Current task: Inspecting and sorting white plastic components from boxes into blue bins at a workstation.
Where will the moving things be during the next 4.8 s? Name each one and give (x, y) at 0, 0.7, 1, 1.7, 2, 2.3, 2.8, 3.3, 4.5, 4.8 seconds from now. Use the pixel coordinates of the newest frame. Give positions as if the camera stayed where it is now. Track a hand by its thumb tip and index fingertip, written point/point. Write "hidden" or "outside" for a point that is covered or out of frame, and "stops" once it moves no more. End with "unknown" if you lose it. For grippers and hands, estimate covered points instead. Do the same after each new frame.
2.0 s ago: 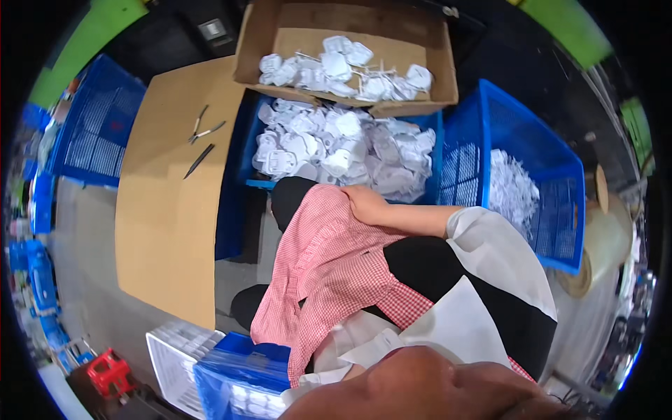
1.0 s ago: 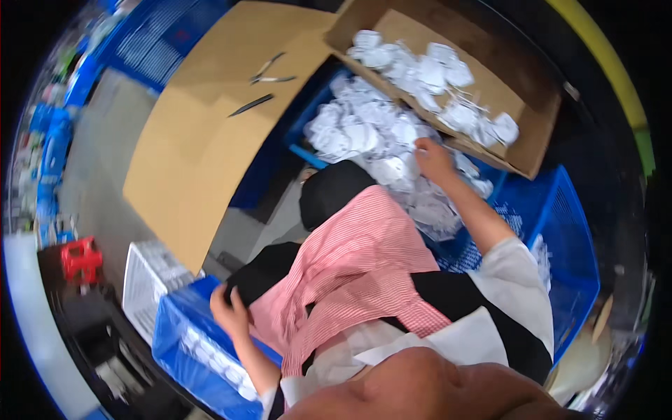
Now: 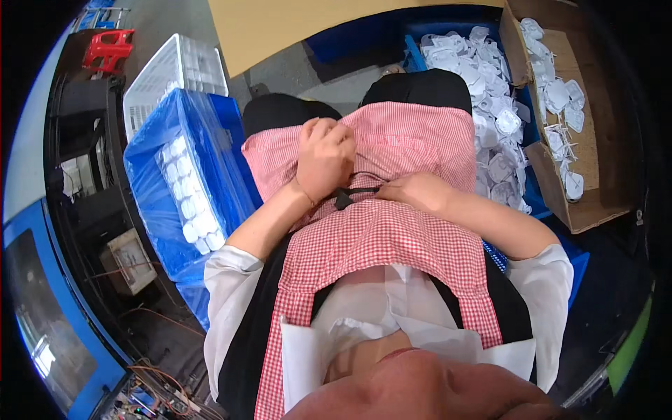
white glove with red cuff trim: hidden hidden hidden hidden hidden (378, 174) (378, 154) (422, 123) (428, 101) (440, 101)
white tissue: hidden hidden hidden hidden hidden hidden hidden (357, 196) (392, 180) (410, 166)
left hand: (350, 151)/(351, 145) (361, 169)/(370, 126) (342, 134)/(359, 89) (358, 153)/(358, 91) (352, 151)/(363, 108) (338, 139)/(356, 101) (345, 160)/(354, 122) (344, 195)/(355, 187) (373, 200)/(379, 181) (391, 183)/(393, 170)
right hand: (392, 202)/(384, 200) (389, 201)/(387, 192) (374, 199)/(369, 186) (379, 166)/(378, 159) (387, 172)/(384, 168) (398, 186)/(392, 178) (382, 166)/(378, 151) (428, 97)/(410, 93) (456, 64)/(439, 61) (465, 64)/(450, 65)

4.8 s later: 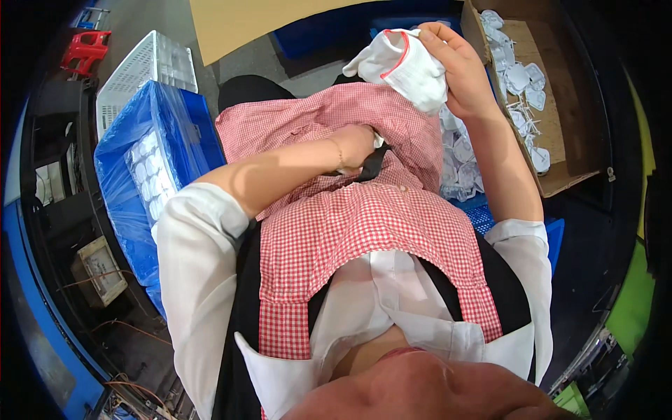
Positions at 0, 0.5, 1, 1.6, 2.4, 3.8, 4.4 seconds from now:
white glove with red cuff trim: (404, 67) (394, 57) (369, 51) (378, 51) (398, 68) (397, 70) (395, 74)
white tissue: (378, 141) (351, 151) (351, 151) (351, 141) (351, 127) (347, 93) (315, 51)
left hand: (360, 159)/(361, 147) (357, 170)/(367, 160) (306, 84)/(297, 51) (337, 159)/(347, 153) (338, 134)/(345, 132) (301, 71)/(310, 70) (302, 48)/(308, 29)
right hand: (425, 34)/(412, 36) (422, 21)/(405, 23) (393, 17)/(381, 19) (390, 15)/(393, 23) (381, 36)/(378, 36) (356, 31)/(329, 38) (359, 35)/(338, 38)

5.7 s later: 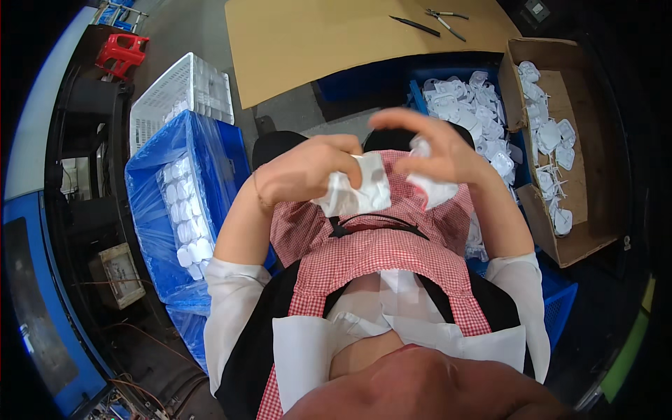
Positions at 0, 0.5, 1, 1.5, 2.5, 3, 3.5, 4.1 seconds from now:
white glove with red cuff trim: (433, 181) (414, 201) (415, 205) (430, 237) (436, 259) (456, 280) (455, 279) (444, 188)
white tissue: (359, 186) (367, 145) (374, 167) (340, 183) hidden hidden hidden hidden
left hand: (335, 187)/(355, 183) (353, 154)/(368, 143) (370, 176)/(348, 175) (339, 192)/(350, 180) (377, 240)/(373, 242) (373, 259)/(391, 230) (371, 246)/(384, 223) (330, 199)/(338, 184)
right hand: (400, 160)/(383, 135) (391, 157)/(378, 144) (382, 169)/(391, 150) (400, 214)/(402, 195) (403, 236)/(405, 231) (425, 256)/(416, 248) (420, 257)/(411, 246) (418, 233)/(421, 227)

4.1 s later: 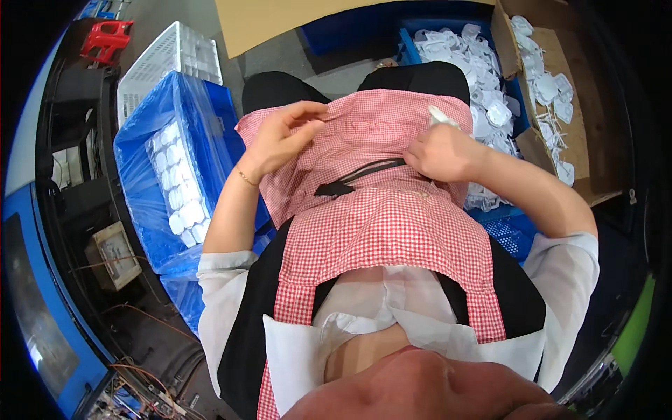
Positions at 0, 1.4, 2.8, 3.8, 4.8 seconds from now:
white glove with red cuff trim: (441, 118) (408, 42) (386, 60) (402, 13) (332, 54)
white glove with red cuff trim: hidden (303, 15) (344, 50) (370, 91) hidden
left hand: (321, 126)/(328, 112) (301, 14)/outside (342, 64)/(338, 49) (360, 124)/(362, 118) (356, 73)/(347, 74)
right hand: (417, 166)/(420, 160) (404, 16)/(390, 5) (359, 63)/(362, 47) (411, 18)/(426, 3) (357, 84)/(342, 74)

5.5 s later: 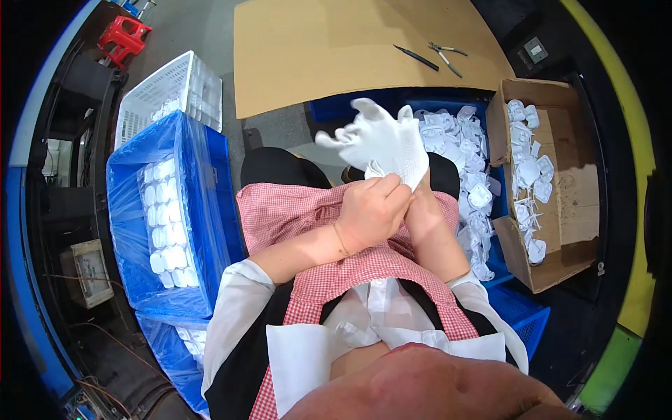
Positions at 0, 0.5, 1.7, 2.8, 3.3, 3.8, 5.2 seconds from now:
white glove with red cuff trim: (386, 142) (393, 138) (390, 129) (383, 116) (399, 132) hidden hidden
white glove with red cuff trim: hidden hidden hidden hidden hidden (342, 119) (348, 145)
left hand: (410, 200)/(400, 201) (417, 208)/(407, 208) (373, 175)/(379, 166) (361, 142)/(357, 139) (397, 200)/(392, 196) (342, 133)/(328, 88) (350, 148)/(345, 131)
right hand: (402, 111)/(372, 107) (424, 118)/(364, 79) (382, 118)/(386, 85) (378, 92)/(381, 69) (405, 100)/(385, 76) (379, 140)/(372, 122) (366, 156)/(365, 145)

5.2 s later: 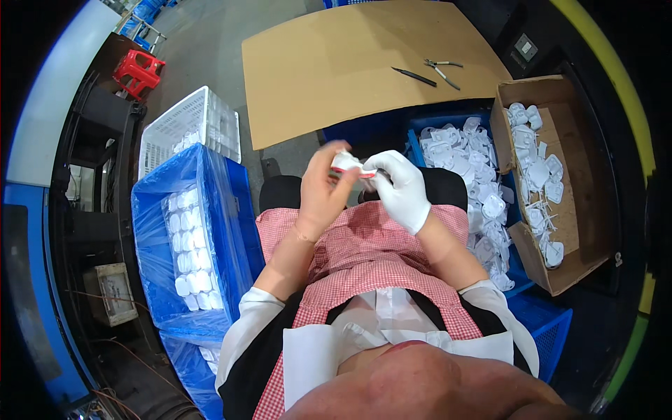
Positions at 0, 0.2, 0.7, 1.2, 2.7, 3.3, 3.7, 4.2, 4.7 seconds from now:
white glove with red cuff trim: (353, 168) (366, 196) (356, 163) (372, 169) (358, 165) (350, 127) (349, 160) (345, 167) (349, 172)
left hand: (355, 171)/(349, 155) (362, 184)/(354, 176) (366, 194)/(364, 186) (352, 177)/(351, 177) (345, 148)/(364, 137) (323, 100)/(374, 100) (327, 120)/(378, 122) (327, 129)/(387, 140) (332, 146)/(355, 146)
right hand: (371, 176)/(368, 167) (371, 181)/(368, 174) (356, 194)/(367, 182) (374, 174)/(374, 173) (343, 217)/(348, 210) (340, 241)/(345, 239) (386, 148)/(384, 141) (384, 161)/(385, 158) (422, 138)/(425, 140)

